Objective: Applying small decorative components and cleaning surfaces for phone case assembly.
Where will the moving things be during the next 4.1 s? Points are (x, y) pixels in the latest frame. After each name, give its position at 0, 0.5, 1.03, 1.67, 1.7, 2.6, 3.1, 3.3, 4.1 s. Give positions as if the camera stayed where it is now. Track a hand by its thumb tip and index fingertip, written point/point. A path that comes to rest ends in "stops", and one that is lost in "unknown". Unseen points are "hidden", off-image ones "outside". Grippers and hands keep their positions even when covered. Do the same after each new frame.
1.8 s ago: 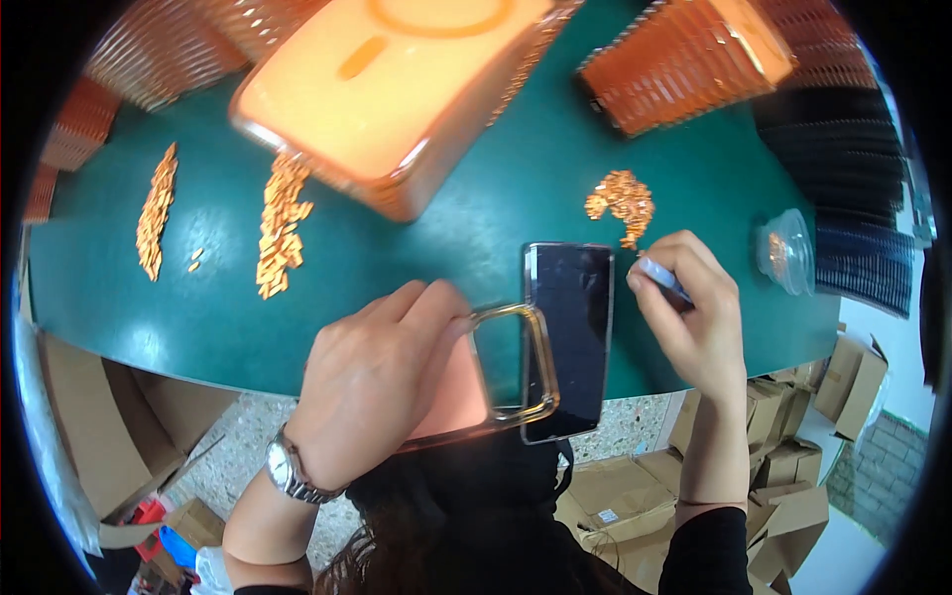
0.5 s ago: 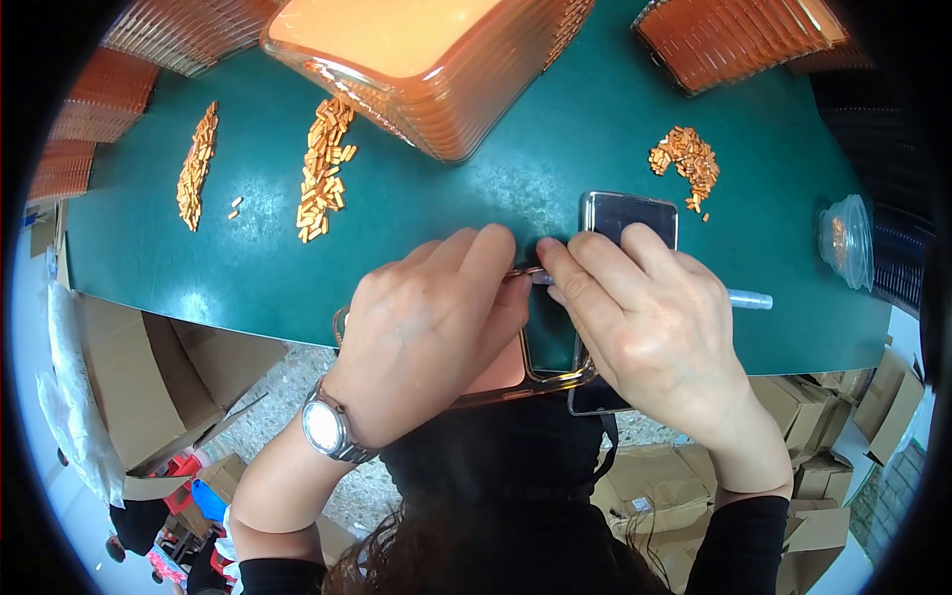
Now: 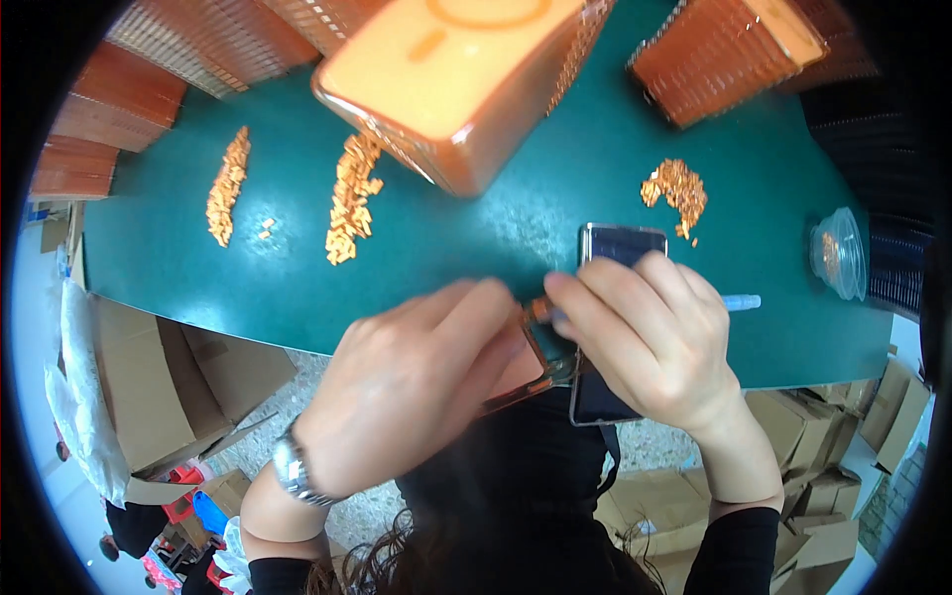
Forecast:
light blue pen-shaped tool: (654, 308) (733, 267) (775, 242) (775, 240) (776, 241) (726, 261) (651, 298) (581, 298) (551, 288)
orange phone case with clear rim: (476, 361) (521, 315) (498, 4) hidden hidden (456, 23) stops
orange phone case with clear rim: (785, 22) (785, 22) (785, 22) (756, 20) (743, 21) (460, 370) (464, 358) (469, 360) (418, 363)
left hand: (500, 334)/(483, 310) (497, 472)/(454, 244) (514, 78)/outside (784, 51)/outside (766, 52)/outside (434, 322)/(438, 293) (471, 306)/(478, 294) (477, 308)/(481, 302) (452, 316)/(426, 318)
right hand: (576, 320)/(564, 285) (717, 226)/(738, 189) (734, 196)/(732, 161) (730, 198)/(729, 162) (731, 198)/(730, 162) (696, 256)/(690, 241) (628, 297)/(622, 286) (534, 315)/(528, 304) (511, 313)/(478, 277)

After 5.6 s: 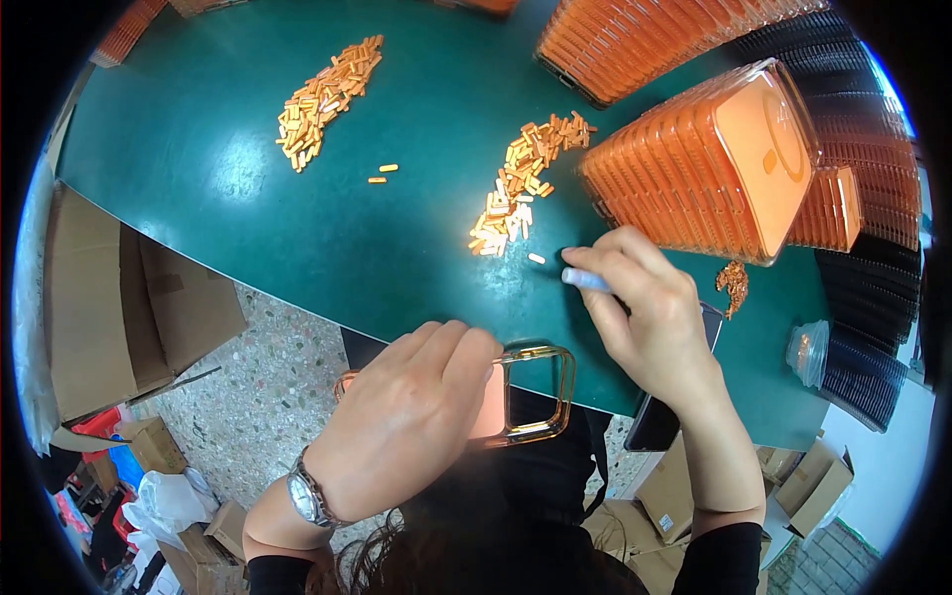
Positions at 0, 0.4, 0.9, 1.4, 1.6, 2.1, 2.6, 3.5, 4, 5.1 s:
light blue pen-shaped tool: (610, 286) (582, 272) (592, 334) (608, 334) (621, 334) (611, 340) (494, 186) (634, 336) (629, 343) (648, 358)
orange phone case with clear rim: (458, 397) (465, 400) (479, 397) (481, 392) (483, 390) (476, 390) (441, 387) (516, 402) (543, 408) (541, 404)
small orange button piece: (388, 168) (388, 168) (388, 168) (388, 168) (388, 168) (388, 168) (388, 168) (589, 346) hidden hidden
left hand: (473, 373)/(483, 360) (475, 368)/(487, 352) (473, 339)/(478, 328) (494, 344)/(482, 340) (493, 342)/(482, 339) (497, 347)/(486, 337) (449, 363)/(469, 337) (513, 356)/(501, 346) (539, 347)/(536, 341) (546, 359)/(532, 351)
right hand: (585, 284)/(568, 255) (553, 270)/(553, 259) (538, 344)/(550, 338) (555, 348)/(548, 309) (558, 349)/(547, 296) (543, 349)/(535, 313) (429, 173)/(427, 157) (598, 349)/(600, 339) (584, 352)/(597, 347) (591, 368)/(591, 341)

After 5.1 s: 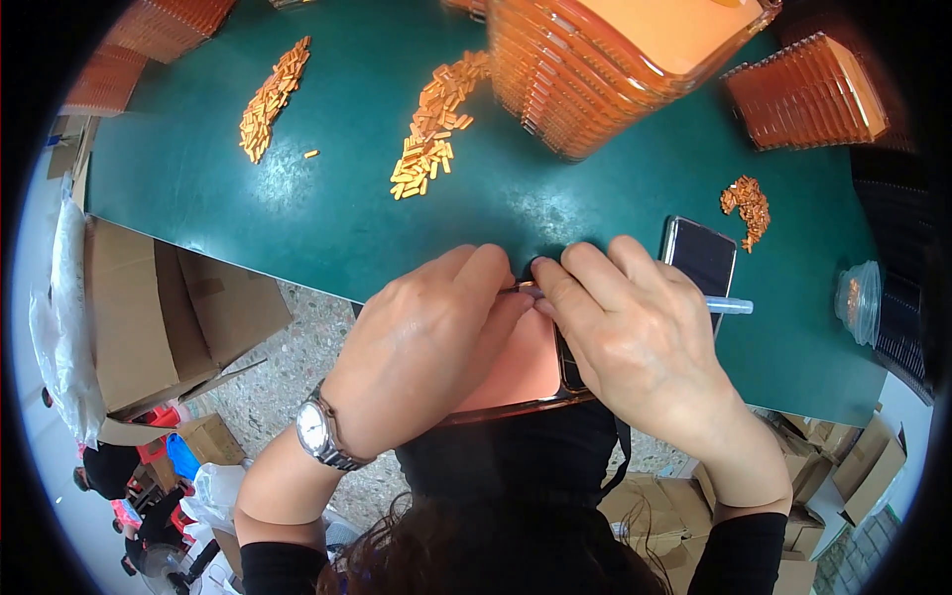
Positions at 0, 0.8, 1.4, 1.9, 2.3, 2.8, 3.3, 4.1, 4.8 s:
light blue pen-shaped tool: (637, 299) (820, 271) hidden hidden hidden hidden (827, 283) (378, 142) (639, 183)
orange phone case with clear rim: (498, 354) (610, 287) outside outside stops
orange phone case with clear rim: (861, 86) (861, 86) (861, 86) (861, 86) (853, 83) hidden (474, 363) (494, 363) (467, 343)
small orange button piece: (311, 153) (311, 153) (311, 153) (311, 153) (311, 153) (311, 153) (311, 153) (322, 160) (477, 243)
left hand: (506, 304)/(486, 296) (590, 432)/(531, 255) (676, 49)/outside (639, 64)/outside unknown
right hand: (567, 314)/(559, 281) (764, 240)/(805, 212) (791, 231)/(794, 191) (787, 228)/(792, 194) (785, 225)/(791, 189) (785, 224)/(793, 188) (816, 259)/(813, 233) (363, 154)/(365, 145) (511, 259)/(516, 245)

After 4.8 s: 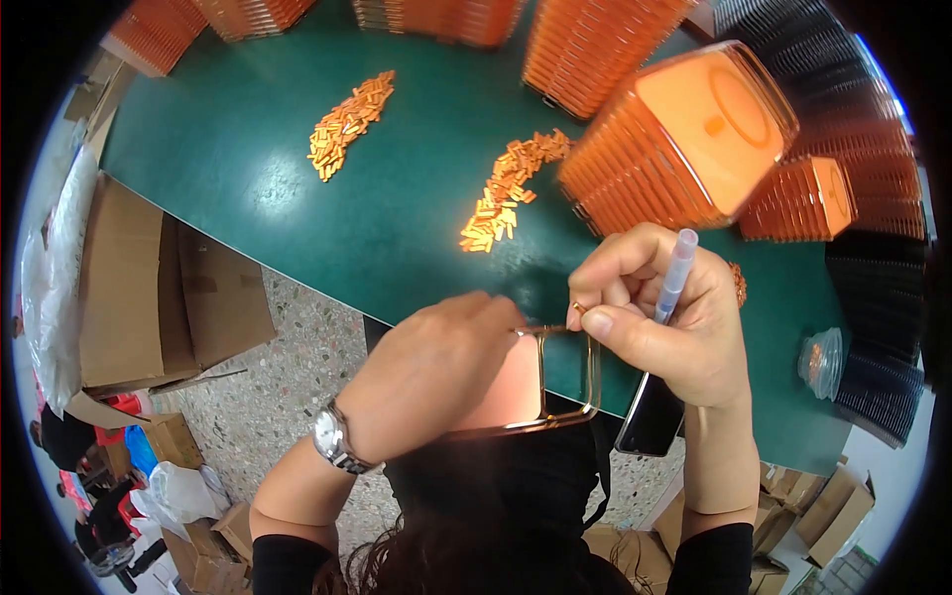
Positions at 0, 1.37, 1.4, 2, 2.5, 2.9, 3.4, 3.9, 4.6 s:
light blue pen-shaped tool: (674, 280) (596, 345) (596, 345) (620, 342) (614, 338) (618, 343) (626, 337) (608, 289) (604, 292)
orange phone case with clear rim: (498, 381) (497, 378) (498, 378) (499, 382) (498, 383) (500, 384) (502, 381) (475, 387) (483, 387)
left hand: (499, 349)/(498, 341) (508, 332)/(501, 320) (506, 333)/(500, 321) (506, 334)/(500, 326) (503, 333)/(507, 322) (504, 333)/(505, 322) (502, 334)/(506, 324) (486, 346)/(469, 341) (489, 350)/(472, 344)
right hand: (579, 319)/(587, 310) (549, 338)/(553, 323) (549, 339)/(552, 325) (560, 347)/(553, 301) (558, 339)/(548, 299) (550, 335)/(543, 295) (556, 339)/(546, 307) (552, 281)/(526, 235) (558, 279)/(549, 268)

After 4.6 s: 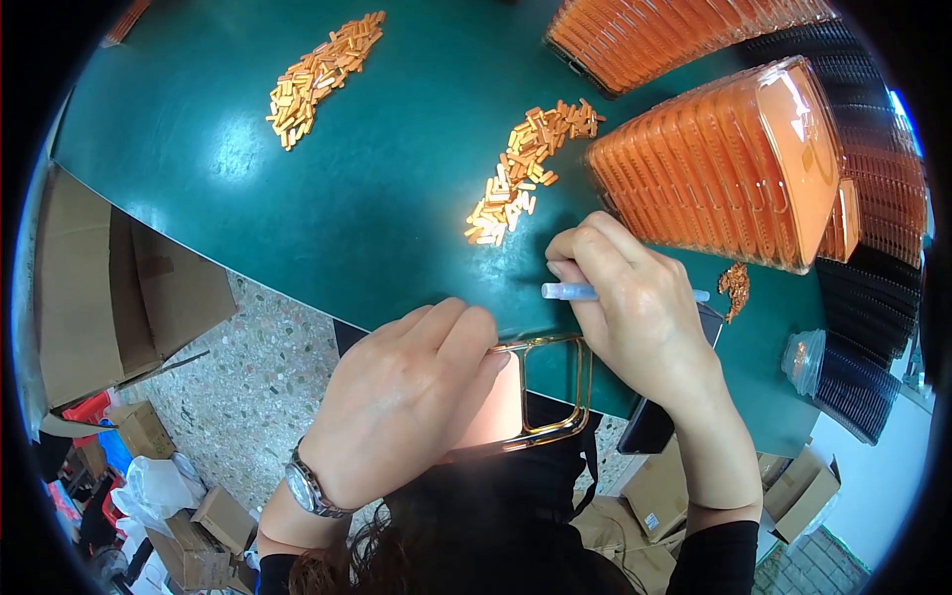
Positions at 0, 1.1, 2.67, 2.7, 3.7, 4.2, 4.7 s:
light blue pen-shaped tool: (622, 293) (600, 349) (739, 373) (737, 372) (741, 355) (677, 360) (697, 357)
orange phone case with clear rim: (483, 397) (469, 400) (547, 402) (547, 401) (568, 378) (557, 382) (552, 378)
left hand: (492, 358)/(473, 353) (472, 348)/(462, 341) (574, 339)/(593, 333) (576, 337)/(594, 332) (601, 332)/(603, 326) (600, 333)/(593, 329) (599, 340)/(597, 331)
right hand: (569, 273)/(561, 260) (530, 352)/(545, 348) (720, 350)/(726, 326) (715, 349)/(722, 325) (722, 348)/(726, 341) (626, 357)/(640, 339) (645, 349)/(652, 318)

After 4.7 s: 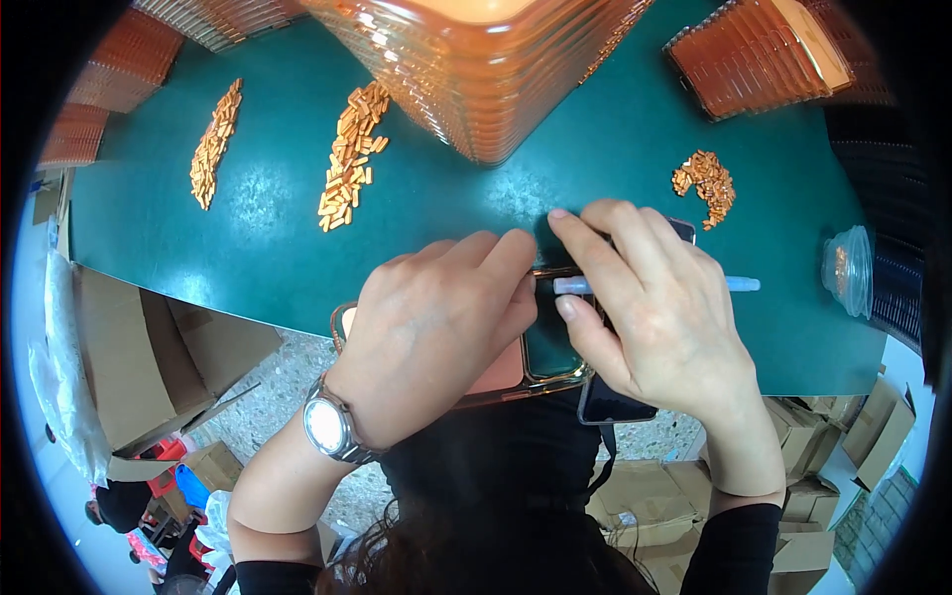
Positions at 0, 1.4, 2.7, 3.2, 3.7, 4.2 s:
light blue pen-shaped tool: (654, 286) hidden (863, 453) (753, 292) (743, 277) (715, 301)
orange phone case with clear rim: (464, 342) outside outside stops
orange phone case with clear rim: (818, 40) (818, 40) (846, 64) (510, 322) (495, 352) (499, 342)

